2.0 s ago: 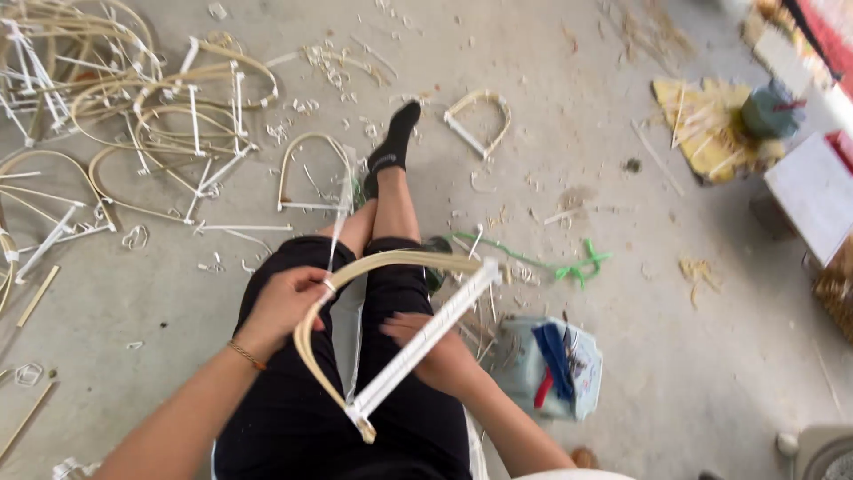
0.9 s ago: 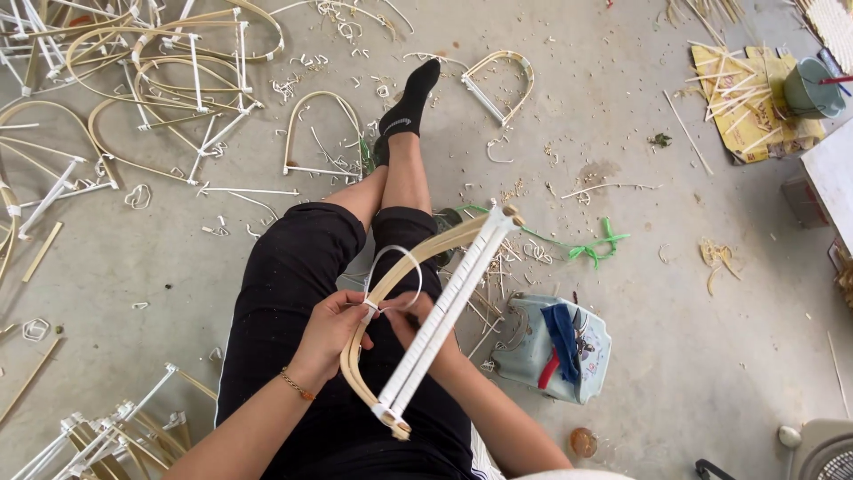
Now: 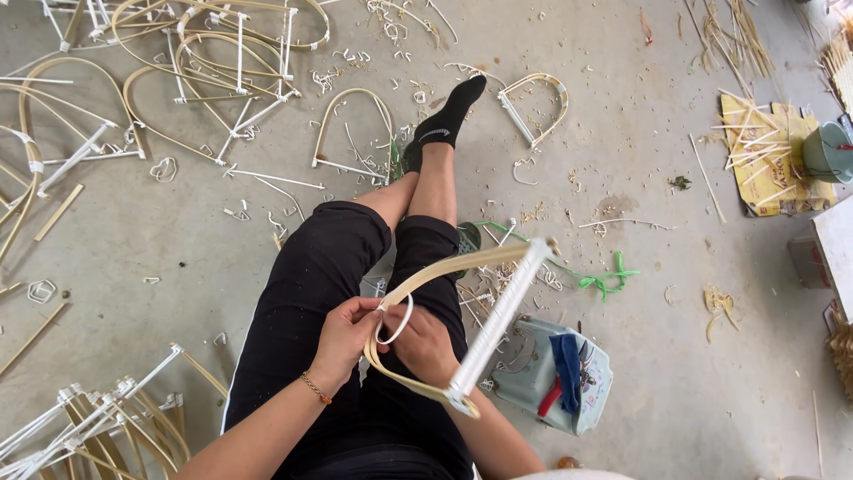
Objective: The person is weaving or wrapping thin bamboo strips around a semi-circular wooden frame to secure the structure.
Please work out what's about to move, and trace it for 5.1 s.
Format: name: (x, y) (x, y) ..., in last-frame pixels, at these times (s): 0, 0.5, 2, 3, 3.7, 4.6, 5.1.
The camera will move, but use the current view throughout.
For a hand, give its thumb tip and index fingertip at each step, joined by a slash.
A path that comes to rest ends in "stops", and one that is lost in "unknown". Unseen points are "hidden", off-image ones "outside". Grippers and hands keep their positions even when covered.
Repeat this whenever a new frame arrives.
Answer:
semi-circular bamboo frame with white crossbar: (450, 317) (395, 260) (421, 293) (423, 290) (445, 326) (424, 305) (426, 367)
white binding strip: (404, 313) (378, 325) (392, 302) (409, 294) (400, 296) (392, 306) (403, 318)
right hand: (390, 327)/(386, 315) (389, 323)/(387, 310) (382, 328)/(380, 314) (432, 301)/(433, 293) (403, 304)/(403, 302) (396, 312)/(402, 292) (414, 313)/(410, 310)

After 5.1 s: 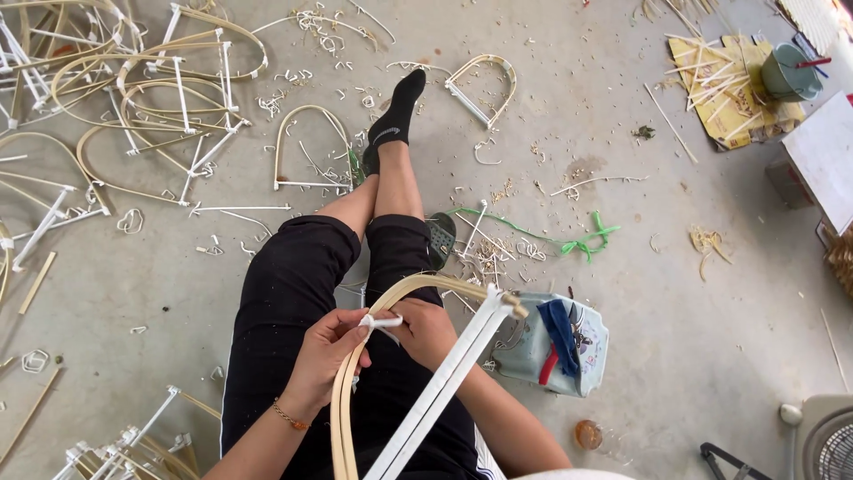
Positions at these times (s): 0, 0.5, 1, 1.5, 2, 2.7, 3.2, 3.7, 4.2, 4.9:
semi-circular bamboo frame with white crossbar: (411, 367) (347, 374) (296, 376) (294, 289) (302, 275) (295, 299) (267, 290) (306, 265) (384, 299) (428, 214)
white binding strip: (381, 323) (399, 312) (369, 385) (398, 327) (377, 287) (434, 314) (420, 324) (386, 334) (413, 246) (456, 103)
green-handled scissors: hidden hidden hidden (496, 417) (439, 427) (501, 436) (451, 393) (459, 376) (491, 400) (491, 400)
left hand: (367, 326)/(373, 317) (356, 331)/(363, 316) (333, 389)/(350, 383) (341, 354)/(351, 350) (336, 292)/(355, 290) (382, 296)/(413, 311) (381, 301)/(418, 310) (382, 293)/(410, 303) (359, 218)/(372, 198) (367, 248)/(355, 221)
right hand: (391, 316)/(387, 313) (423, 321)/(420, 327) (390, 385)/(389, 384) (471, 342)/(470, 333) (446, 445)/(452, 426) (507, 442)/(516, 417) (433, 408)/(440, 372) (431, 362)/(443, 340) (486, 303)/(481, 281) (493, 241)/(487, 218)

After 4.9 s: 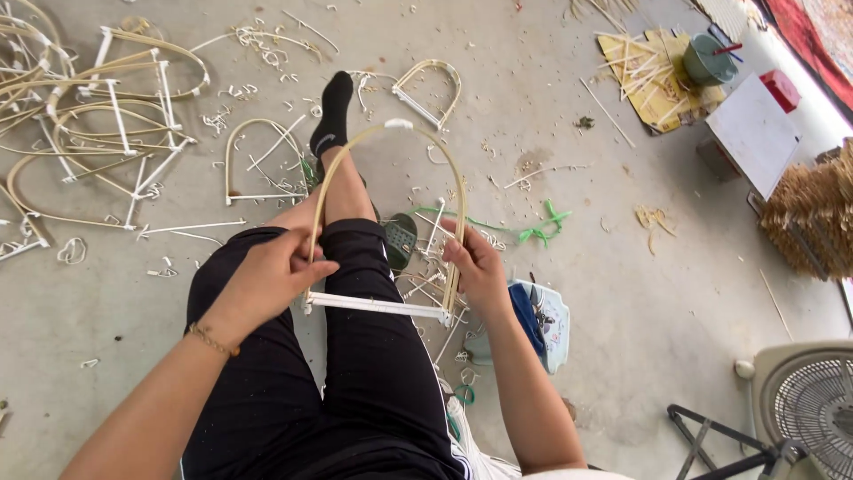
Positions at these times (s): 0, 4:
semi-circular bamboo frame with white crossbar: (386, 227) (48, 17)
left hand: (332, 264)/(318, 241) outside
right hand: (450, 244)/(444, 224) (449, 311)/(435, 292)

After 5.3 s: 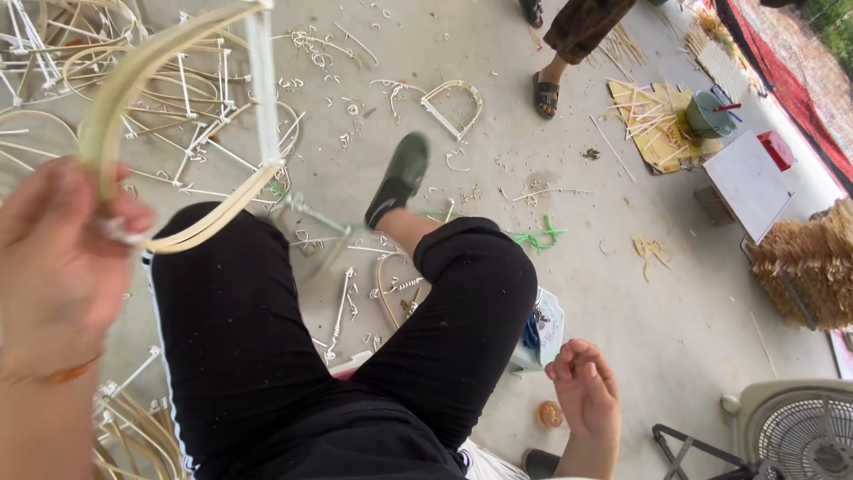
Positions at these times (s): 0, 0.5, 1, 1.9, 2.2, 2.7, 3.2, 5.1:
semi-circular bamboo frame with white crossbar: (187, 127) (229, 169) (254, 194) outside (198, 178) (426, 199) (315, 249) hidden
long white binding strip: hidden hidden hidden (246, 266) (350, 157) (536, 166) (510, 199) (643, 267)
right hand: (591, 366)/(574, 345) (606, 362)/(591, 345) (498, 304)/(493, 300) (253, 296)/(258, 298) (336, 173)/(333, 178) (532, 170)/(521, 165) (598, 166)/(590, 159) (610, 277)/(607, 269)

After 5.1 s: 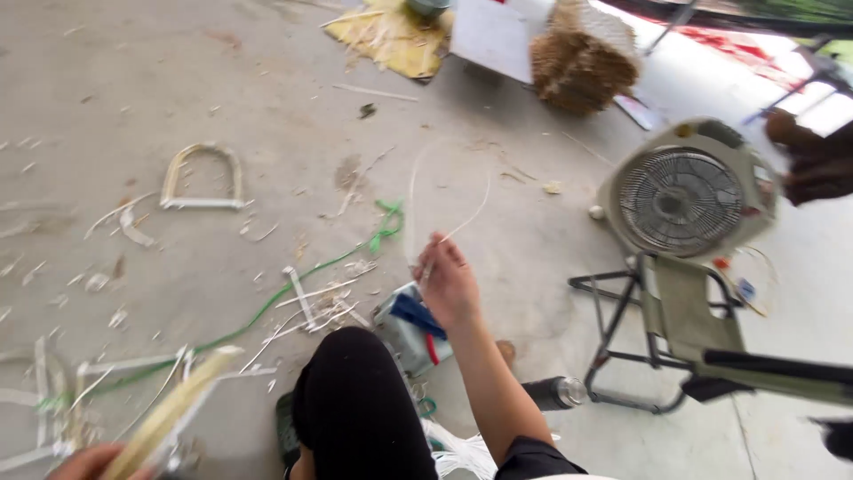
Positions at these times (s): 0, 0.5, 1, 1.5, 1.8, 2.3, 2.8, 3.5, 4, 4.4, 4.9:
semi-circular bamboo frame with white crossbar: hidden (246, 475) outside outside outside outside outside outside outside outside outside
long white binding strip: (460, 220) (256, 368) (328, 456) outside (150, 415) outside outside outside (206, 434) outside (191, 425)
right hand: (440, 250)/(432, 244) (261, 392)/(252, 389) outside outside (203, 455)/(223, 454) outside outside outside (216, 463)/(238, 463) outside (207, 458)/(230, 461)

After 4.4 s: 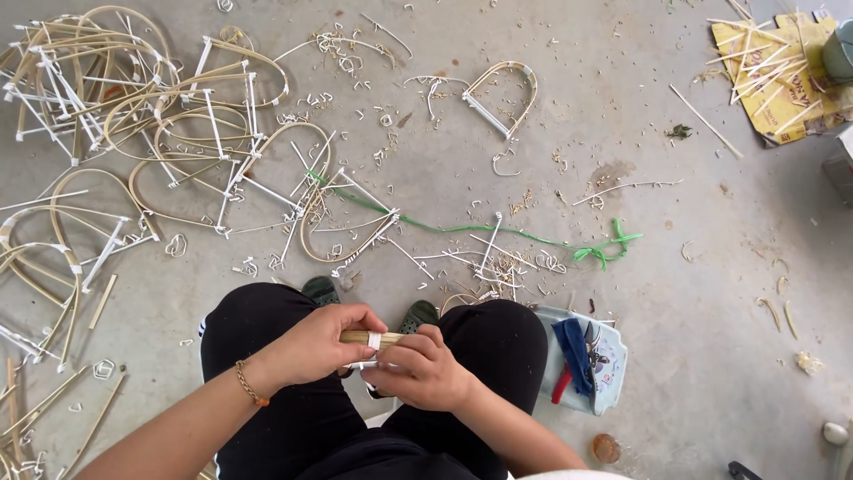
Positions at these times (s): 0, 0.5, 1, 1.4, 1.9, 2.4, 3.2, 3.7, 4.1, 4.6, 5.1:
semi-circular bamboo frame with white crossbar: (371, 347) (399, 347) (396, 274) (348, 248) (384, 261) (383, 261) (366, 254) (373, 257) (347, 225) (374, 218) (383, 240)
green-handled scissors: hidden hidden hidden hidden hidden hidden hidden hidden hidden (530, 408) (497, 415)
long white binding strip: (375, 343) (383, 269) (315, 256) (433, 284) (418, 269) (409, 269) (391, 269) (392, 272) (367, 359) (421, 347) (400, 318)
left hand: (373, 350)/(380, 339) (370, 360)/(385, 322) (316, 268)/(325, 255) (347, 298)/(364, 301) (352, 297)/(373, 306) (353, 295)/(373, 309) (356, 301)/(372, 303) (357, 303)/(368, 308) (350, 277)/(364, 275) (394, 265)/(398, 277) (395, 236)/(405, 236)
right hand: (378, 381)/(371, 373) (377, 301)/(384, 314) (526, 267)/(514, 251) (519, 280)/(508, 296) (390, 296)/(391, 283) (381, 293)/(379, 282) (377, 314)/(373, 299) (380, 336)/(359, 327) (398, 413)/(396, 417) (470, 422)/(467, 406) (487, 430)/(498, 400)

